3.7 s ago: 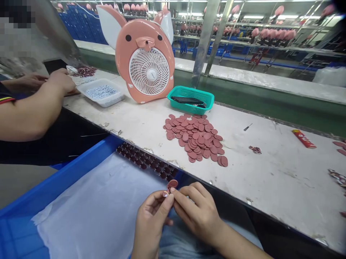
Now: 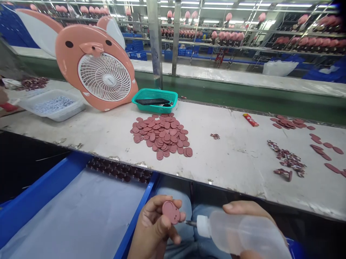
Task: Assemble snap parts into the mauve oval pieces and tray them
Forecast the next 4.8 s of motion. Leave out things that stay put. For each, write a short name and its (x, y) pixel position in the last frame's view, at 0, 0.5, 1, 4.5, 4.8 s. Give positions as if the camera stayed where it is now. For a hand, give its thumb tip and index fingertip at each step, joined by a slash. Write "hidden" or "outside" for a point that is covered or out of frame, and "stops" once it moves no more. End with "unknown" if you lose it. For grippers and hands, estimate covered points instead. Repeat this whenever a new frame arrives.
clear glue bottle: hidden hidden (234, 226) (201, 125) (201, 125)
mauve oval piece: (171, 212) (170, 213) (168, 212) (174, 225) (173, 235)
small dark red and white snap part: (215, 136) (215, 136) (215, 136) (201, 200) (183, 223)
left hand: (172, 216)/(169, 199) (172, 216)/(169, 200) (169, 214)/(167, 200) (170, 219)/(174, 209) (170, 228)/(180, 223)

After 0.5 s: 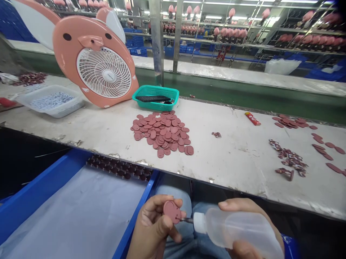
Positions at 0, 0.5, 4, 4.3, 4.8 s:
clear glue bottle: hidden (238, 226) (203, 123) stops
mauve oval piece: (172, 212) (170, 211) (176, 224) (175, 234) (175, 232)
small dark red and white snap part: (216, 135) (216, 135) (204, 199) (185, 223) (184, 229)
left hand: (174, 215)/(170, 199) (171, 213)/(168, 198) (172, 218)/(176, 208) (173, 227)/(181, 222) (173, 223)/(180, 220)

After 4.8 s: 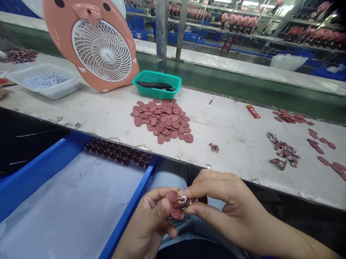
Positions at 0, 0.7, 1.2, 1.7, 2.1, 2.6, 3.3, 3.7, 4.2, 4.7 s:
mauve oval piece: (174, 204) (171, 203) (170, 200) (167, 201) (165, 202) (164, 204) (163, 198) (163, 199) (161, 197) (151, 173)
small dark red and white snap part: (182, 202) (179, 203) (177, 200) (174, 202) (172, 204) (171, 211) (170, 206) (168, 204) (165, 203) (148, 183)
left hand: (173, 195)/(179, 197) (171, 193)/(177, 193) (168, 191)/(176, 194) (165, 193)/(172, 198) (164, 193)/(172, 201) (166, 196)/(172, 200) (164, 193)/(170, 194) (161, 190)/(170, 192) (160, 190)/(167, 191) (151, 191)/(145, 191)
right hand: (186, 205)/(176, 203) (184, 207)/(177, 209) (182, 205)/(176, 209) (182, 206)/(171, 210) (180, 207)/(168, 211) (178, 210)/(167, 217) (176, 207)/(161, 208) (174, 211)/(162, 200) (169, 207)/(164, 208) (159, 186)/(152, 179)

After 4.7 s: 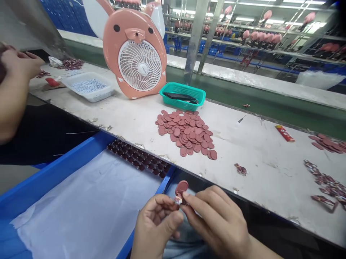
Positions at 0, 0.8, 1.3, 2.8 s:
clear glue bottle: (231, 129) (231, 129) (231, 129) (232, 222)
mauve oval piece: (182, 189) (143, 171) (142, 170) hidden
small dark red and white snap part: (178, 200) (139, 175) (138, 174) hidden
left hand: (184, 210)/(173, 206) (145, 171)/(143, 170) (146, 171)/(143, 170) outside/(203, 234)
right hand: (190, 205)/(184, 197) (192, 201)/(188, 200) (199, 195)/(194, 194) (215, 246)/(214, 225)

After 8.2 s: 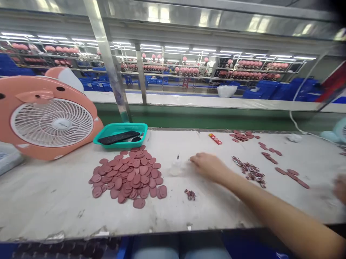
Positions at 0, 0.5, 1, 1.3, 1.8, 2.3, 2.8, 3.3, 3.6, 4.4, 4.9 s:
small dark red and white snap part: (190, 194) (192, 193) outside outside outside outside outside outside outside outside outside
right hand: (194, 164)/(193, 160) (191, 190)/(192, 188) outside outside outside outside outside outside outside outside outside

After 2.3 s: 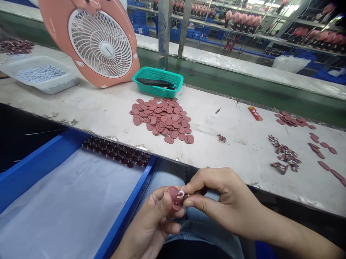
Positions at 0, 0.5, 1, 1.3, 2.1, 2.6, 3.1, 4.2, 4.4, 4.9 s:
clear glue bottle: (208, 120) (208, 120) (208, 120) (208, 120) (208, 120) (208, 120) (208, 120) (208, 120) (207, 123) (211, 147)
mauve oval piece: (175, 199) (173, 199) (172, 206) (168, 205) (166, 202) (159, 192) (148, 172) (131, 166) hidden hidden
small dark red and white snap part: (181, 196) (179, 201) (185, 221) (181, 218) (174, 211) (168, 196) (145, 184) (127, 169) hidden hidden
mauve oval piece: (169, 140) (169, 140) (169, 140) (169, 140) (169, 140) (169, 140) (169, 140) (169, 140) (169, 140) (173, 164)
left hand: (174, 190)/(179, 194) (173, 194)/(177, 197) (174, 207)/(177, 201) (168, 205)/(175, 205) (164, 199)/(171, 199) (151, 189)/(166, 184) (149, 181)/(145, 185) (129, 164)/(130, 168) (145, 150)/(146, 145) (162, 163)/(174, 161)
right hand: (185, 198)/(183, 200) (183, 200)/(180, 202) (184, 219)/(178, 220) (182, 223)/(174, 209) (175, 213)/(168, 210) (168, 195)/(162, 192) (151, 185)/(144, 180) (210, 128)/(220, 127) (205, 127)/(214, 122) (196, 151)/(199, 153)

